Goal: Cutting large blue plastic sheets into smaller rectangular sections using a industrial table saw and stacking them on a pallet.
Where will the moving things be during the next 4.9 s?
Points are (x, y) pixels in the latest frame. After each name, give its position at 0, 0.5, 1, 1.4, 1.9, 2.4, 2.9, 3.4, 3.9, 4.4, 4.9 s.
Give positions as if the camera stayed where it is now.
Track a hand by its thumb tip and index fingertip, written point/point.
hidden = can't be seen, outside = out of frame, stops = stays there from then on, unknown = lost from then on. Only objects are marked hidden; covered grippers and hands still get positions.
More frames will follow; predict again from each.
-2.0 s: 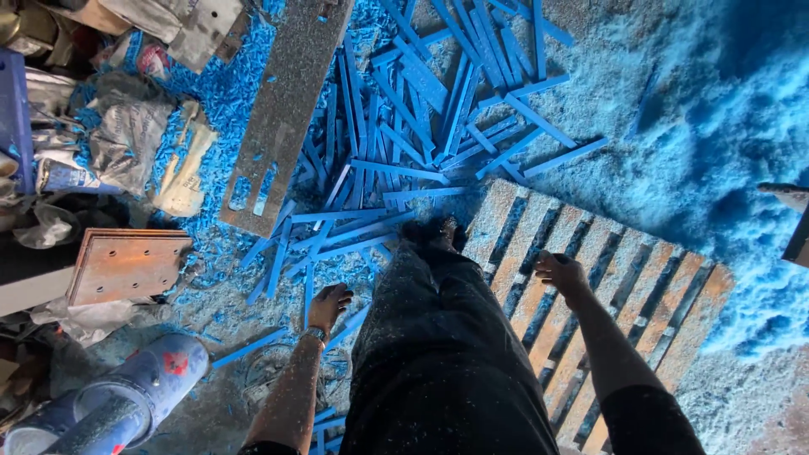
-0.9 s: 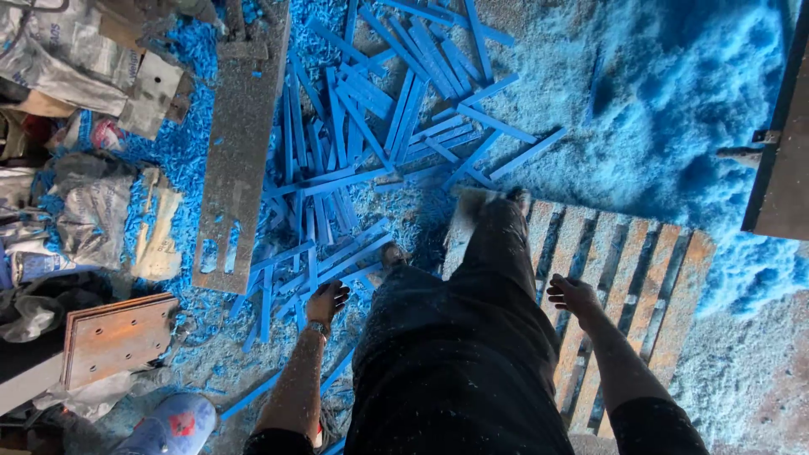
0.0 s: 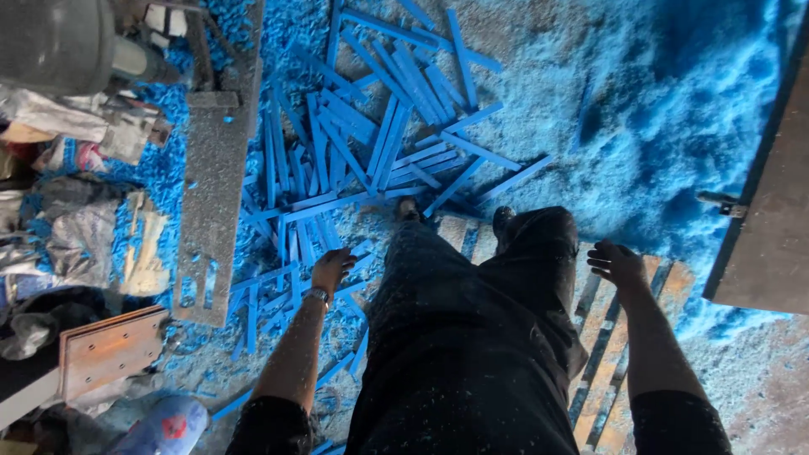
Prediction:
left hand: (345, 256)/(350, 258) (281, 319)/(291, 314) (279, 273)/(286, 272) (306, 230)/(312, 233) (345, 254)/(352, 256) (453, 231)/(454, 234) (480, 243)/(481, 249) (495, 270)/(498, 272) (488, 284)/(492, 281) (491, 289)/(496, 286) (458, 254)/(463, 251)
right hand: (604, 243)/(594, 247) (534, 190)/(532, 200) (533, 178)/(530, 185) (553, 227)/(550, 237) (599, 105)/(596, 117) (659, 31)/(658, 45) (671, 58)/(669, 72) outside (582, 0)/(589, 10) (561, 15)/(564, 24) (597, 19)/(602, 27)

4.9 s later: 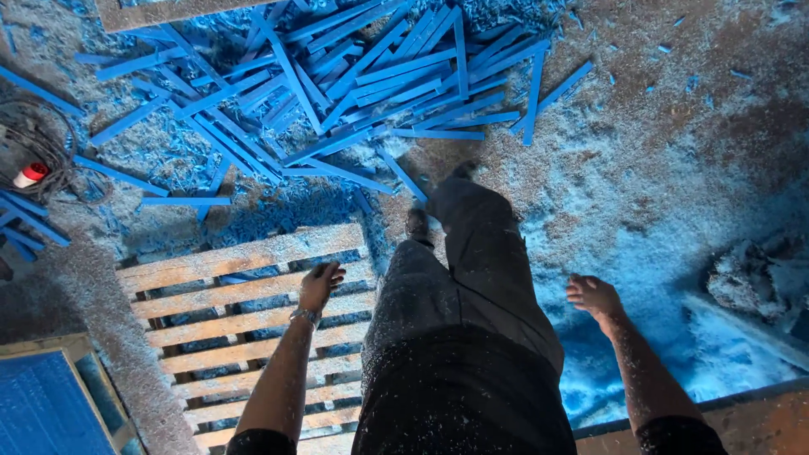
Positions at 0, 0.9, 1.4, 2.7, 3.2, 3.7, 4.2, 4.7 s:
left hand: (333, 263)/(338, 265) (421, 232)/(419, 237) (428, 199)/(428, 206) (771, 94)/(749, 105) outside outside outside outside
right hand: (572, 282)/(567, 288) (651, 242)/(644, 251) (679, 198)/(670, 209) outside unknown

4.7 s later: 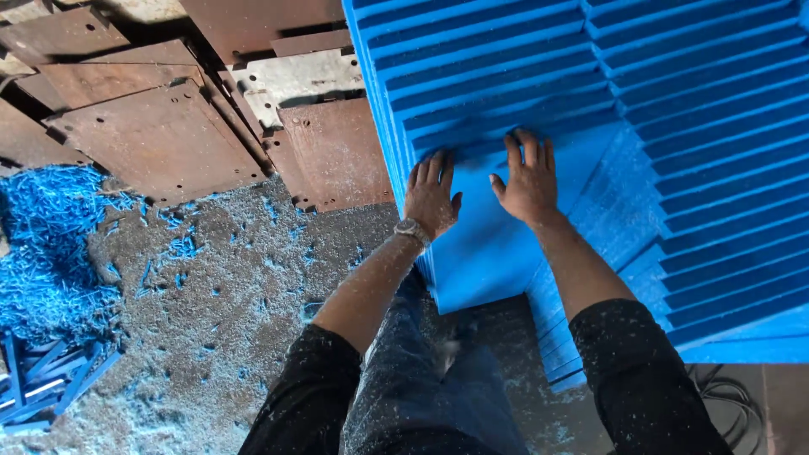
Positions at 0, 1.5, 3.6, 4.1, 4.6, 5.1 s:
large blue plastic sheet: (506, 215) (566, 368) outside outside outside outside
left hand: (460, 196)/(448, 156) outside outside outside outside outside
right hand: (493, 178)/(511, 136) (636, 393)/(641, 376) outside outside outside outside

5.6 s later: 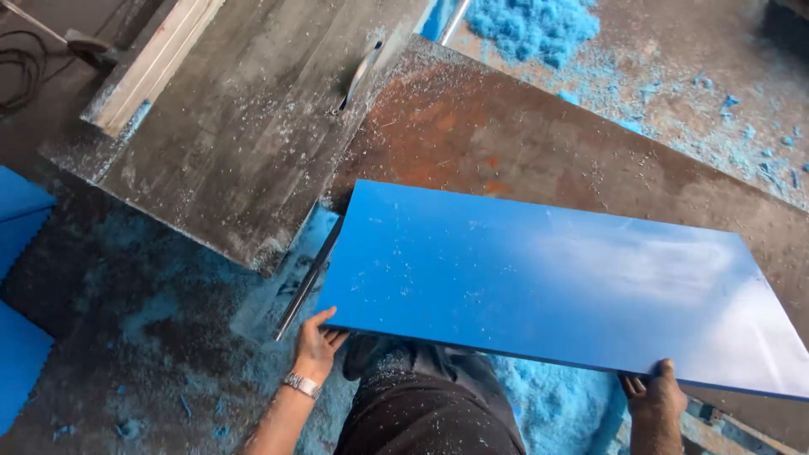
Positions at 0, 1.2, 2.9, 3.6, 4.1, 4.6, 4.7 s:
large blue plastic sheet: (550, 284) (592, 123) stops
left hand: (336, 308)/(340, 306) (569, 178)/(568, 179) outside outside outside (779, 50)/(780, 57) (776, 51)/(768, 60)
right hand: (670, 360)/(657, 363) (680, 276)/(665, 283) unknown

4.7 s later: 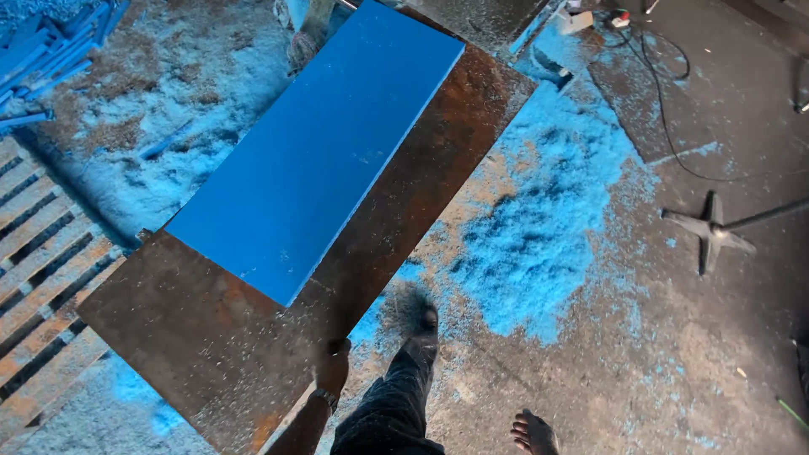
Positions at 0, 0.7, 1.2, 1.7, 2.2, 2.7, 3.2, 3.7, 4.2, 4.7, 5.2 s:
large blue plastic sheet: (322, 145) (322, 145) (339, 126) (341, 141) (347, 160) (377, 119) (409, 80) (401, 90) (416, 51) (413, 73) (416, 82)
rusty metal sliding saw table: (310, 227) (310, 227) (310, 227) (348, 195) (322, 210) (308, 161) (344, 134) stops
left hand: (346, 344)/(343, 346) (345, 225)/(335, 235) (299, 249)/(290, 260) (236, 242)/(199, 273) (245, 256)/(209, 294) (282, 210)/(258, 239) (317, 174)/(287, 201) (387, 115)/(348, 127) (391, 108)/(354, 118) (344, 132)/(319, 142) (315, 171)/(294, 197)
right hand: (522, 408)/(515, 417) (511, 186)/(510, 193) (446, 84)/(450, 72) (324, 103)/(309, 75) (336, 99)/(326, 70) (370, 60)/(365, 31) (437, 27)/(430, 9) outside outside/(520, 8) (521, 38)/(527, 59) (512, 34)/(520, 56)

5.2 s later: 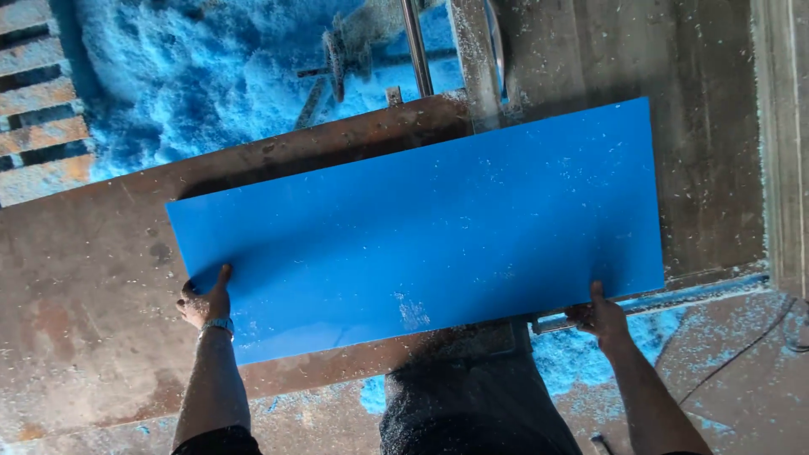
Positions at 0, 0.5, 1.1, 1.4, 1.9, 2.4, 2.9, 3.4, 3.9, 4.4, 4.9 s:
large blue plastic sheet: (430, 234) (462, 225) (479, 215) (486, 207) (494, 212) (516, 198) (518, 211) (499, 209) (525, 210) (529, 211) (515, 214)
rusty metal sliding saw table: (234, 278) (234, 278) (234, 278) (234, 278) (234, 278) (234, 278) (234, 278) (234, 278) (234, 278) (293, 289) (318, 280)
left hand: (228, 269)/(187, 283) (273, 263)/(228, 273) (298, 250)/(261, 255) (304, 247)/(267, 254) (311, 247)/(273, 259) (321, 251)/(267, 252) (430, 332)/(395, 282) (424, 322)/(392, 275) stops
right hand: (594, 282)/(579, 303) (649, 260)/(625, 282) (682, 253)/(656, 274) (689, 247)/(664, 267) (697, 244)/(670, 263) (680, 243)/(701, 260) (595, 290)/(622, 239) (593, 289)/(626, 235) (608, 288)/(637, 237) stops

